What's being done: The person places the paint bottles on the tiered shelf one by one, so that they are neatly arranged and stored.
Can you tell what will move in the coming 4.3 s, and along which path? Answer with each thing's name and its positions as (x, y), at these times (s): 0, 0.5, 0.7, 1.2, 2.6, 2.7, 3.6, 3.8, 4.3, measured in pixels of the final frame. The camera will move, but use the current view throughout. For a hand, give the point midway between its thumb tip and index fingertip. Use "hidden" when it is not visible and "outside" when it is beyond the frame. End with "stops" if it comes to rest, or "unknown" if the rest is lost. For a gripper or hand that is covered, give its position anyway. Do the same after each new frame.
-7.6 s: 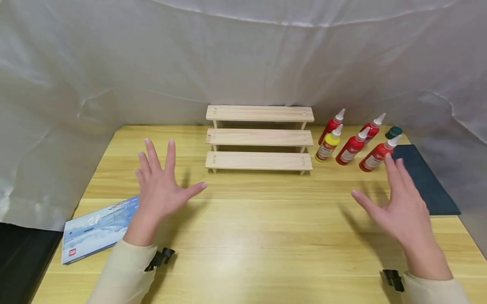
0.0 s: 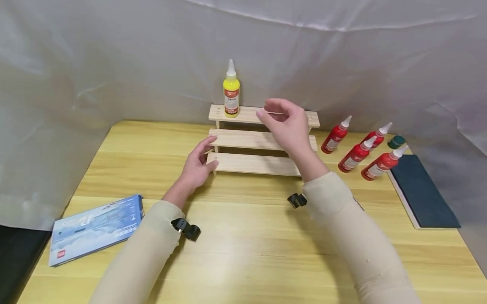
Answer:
red paint bottle: (356, 155) (356, 155) (356, 155) (356, 155) (354, 157) (354, 157) (355, 149) (354, 143) (346, 125)
right hand: (263, 107) (294, 124) (309, 130) (356, 138) (364, 143) (363, 144) (368, 135) (366, 129) (357, 112)

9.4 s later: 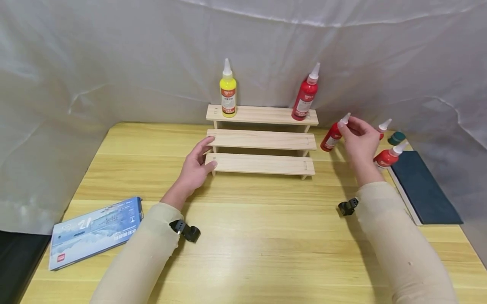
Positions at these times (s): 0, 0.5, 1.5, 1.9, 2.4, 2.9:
red paint bottle: (334, 135) (333, 135) (335, 137) (338, 133) (338, 128) (324, 124)
right hand: (347, 118) (344, 119) (347, 123) (350, 120) (353, 112) (338, 108)

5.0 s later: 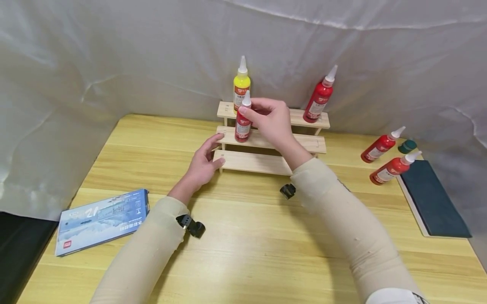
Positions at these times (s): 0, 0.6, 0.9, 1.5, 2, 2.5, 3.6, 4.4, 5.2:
right hand: (243, 105) (238, 107) (238, 107) (256, 116) (283, 133) (309, 148) (404, 170) (409, 157) (402, 158)

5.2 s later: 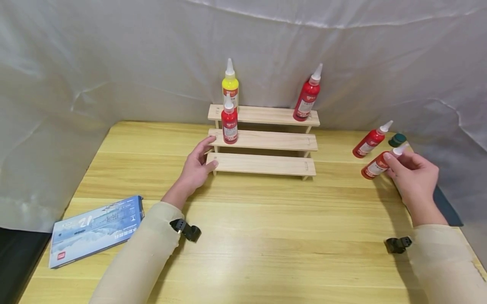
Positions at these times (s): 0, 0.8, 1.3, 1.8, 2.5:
orange-red paint bottle: (381, 164) (379, 158) (371, 148) (361, 138) (337, 127)
right hand: (391, 152) (392, 145) (385, 136) (374, 125) (348, 112)

